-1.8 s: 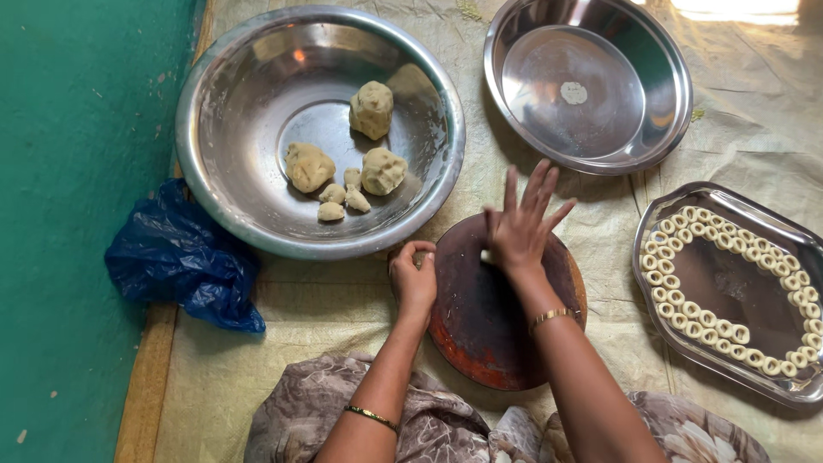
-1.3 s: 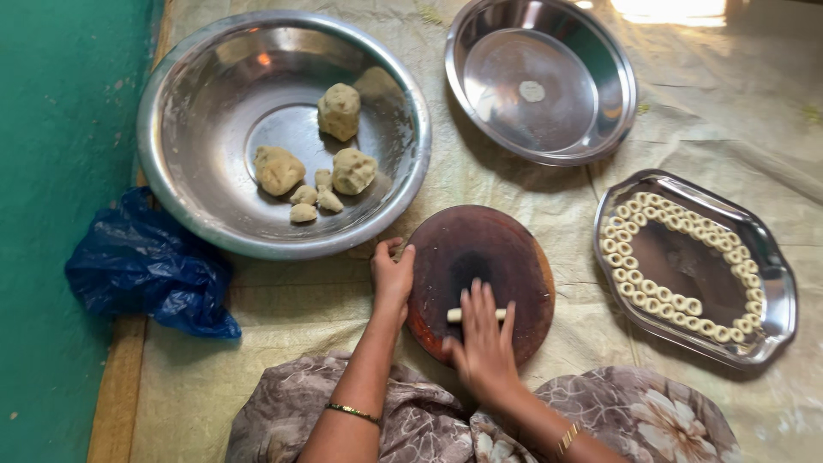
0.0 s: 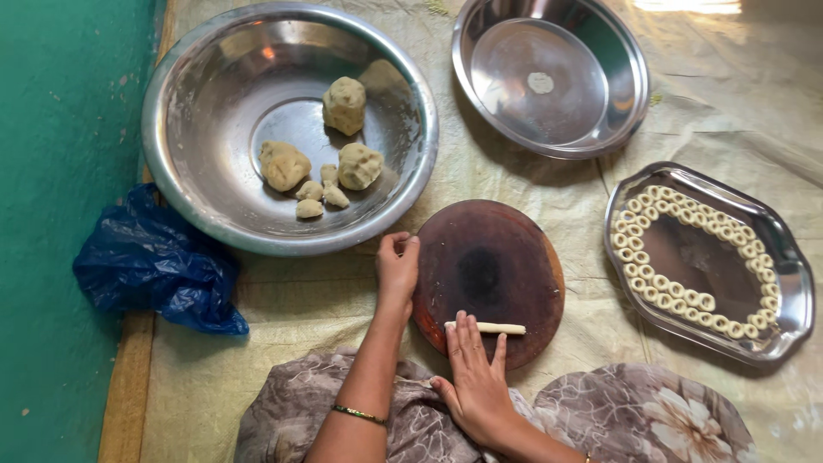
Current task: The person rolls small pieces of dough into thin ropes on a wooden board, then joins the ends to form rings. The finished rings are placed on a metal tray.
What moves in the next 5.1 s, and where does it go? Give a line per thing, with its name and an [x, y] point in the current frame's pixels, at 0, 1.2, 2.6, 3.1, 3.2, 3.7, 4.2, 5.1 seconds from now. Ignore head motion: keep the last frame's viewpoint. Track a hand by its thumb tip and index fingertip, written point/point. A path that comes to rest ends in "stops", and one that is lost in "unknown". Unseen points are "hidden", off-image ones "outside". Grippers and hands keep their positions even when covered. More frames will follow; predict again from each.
pale dough rope: [486, 328] [489, 309] [489, 325] [489, 252] [492, 242] [486, 310] [489, 279] [490, 330]
left hand: [414, 238]/[408, 236] [420, 235]/[412, 230] [427, 235]/[421, 229] stops
right hand: [434, 372]/[454, 320] [428, 345]/[451, 289] [464, 362]/[481, 314] [488, 210]/[510, 173] [493, 193]/[518, 156] [468, 333]/[488, 286] [500, 248]/[523, 212] [484, 344]/[506, 300]

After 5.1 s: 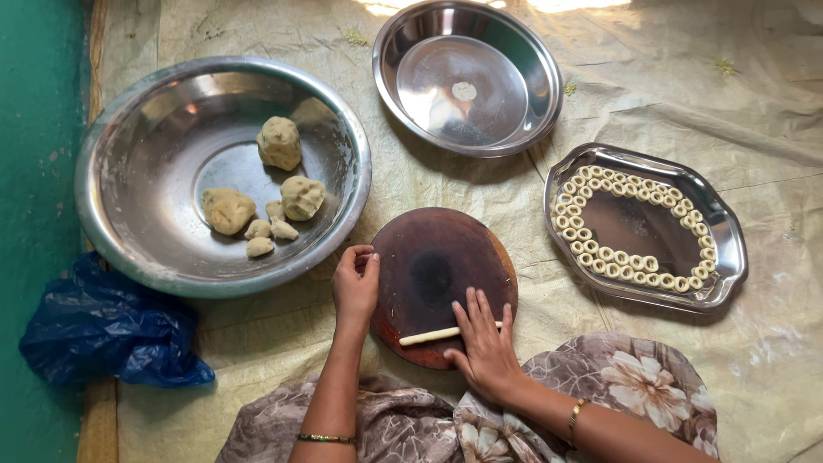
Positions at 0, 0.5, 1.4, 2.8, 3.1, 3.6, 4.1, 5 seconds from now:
pale dough rope: [450, 333] [444, 259] [447, 317] [450, 306] [447, 278] [443, 282] [449, 307] [450, 310]
right hand: [447, 349]/[459, 301] [447, 205]/[466, 174] [448, 352]/[458, 302] [428, 335]/[437, 286] [406, 261]/[422, 220] [396, 281]/[410, 234] [400, 337]/[417, 285] [392, 361]/[402, 302]

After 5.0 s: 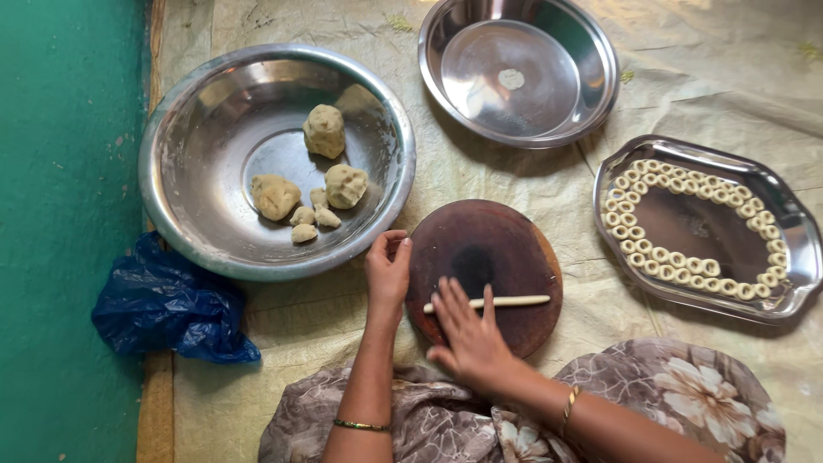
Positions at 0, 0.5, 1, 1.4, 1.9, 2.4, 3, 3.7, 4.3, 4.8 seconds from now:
pale dough rope: [486, 302] [480, 267] [471, 276] [475, 309] [472, 249] [474, 318] [474, 256] [479, 314] [477, 259] [477, 328]
left hand: [407, 239]/[406, 234] [410, 240]/[406, 235] [378, 229]/[391, 229] [374, 229]/[389, 228] [382, 228]/[392, 227] [375, 229]/[385, 228] [378, 227]/[387, 227] [377, 231]/[385, 231] stops
right hand: [426, 349]/[437, 291] [415, 256]/[428, 215] [404, 275]/[417, 231] [399, 346]/[416, 293] [403, 209]/[427, 172] [400, 386]/[408, 325] [422, 215]/[434, 172] [432, 342]/[438, 290] [455, 203]/[471, 164] [453, 349]/[460, 299]

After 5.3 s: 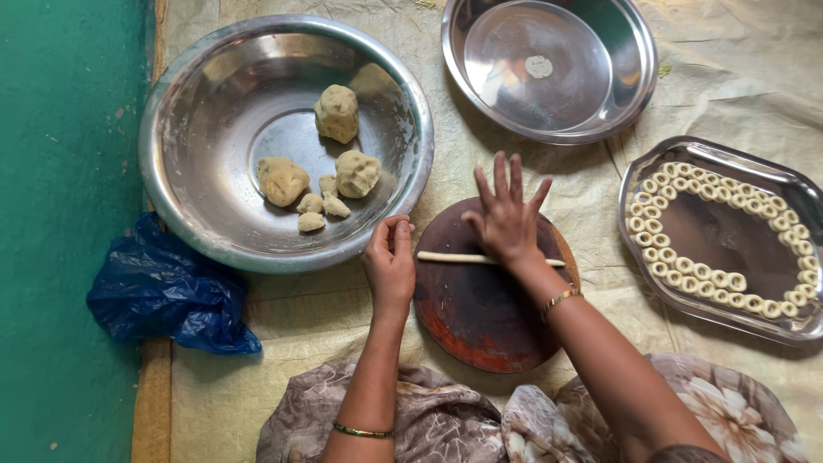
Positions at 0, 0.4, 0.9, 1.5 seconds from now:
pale dough rope: [490, 260] [489, 269] [491, 321] [487, 247]
right hand: [466, 213]/[480, 167] [496, 229]/[513, 188] [498, 340]/[515, 289] [501, 199]/[522, 158]

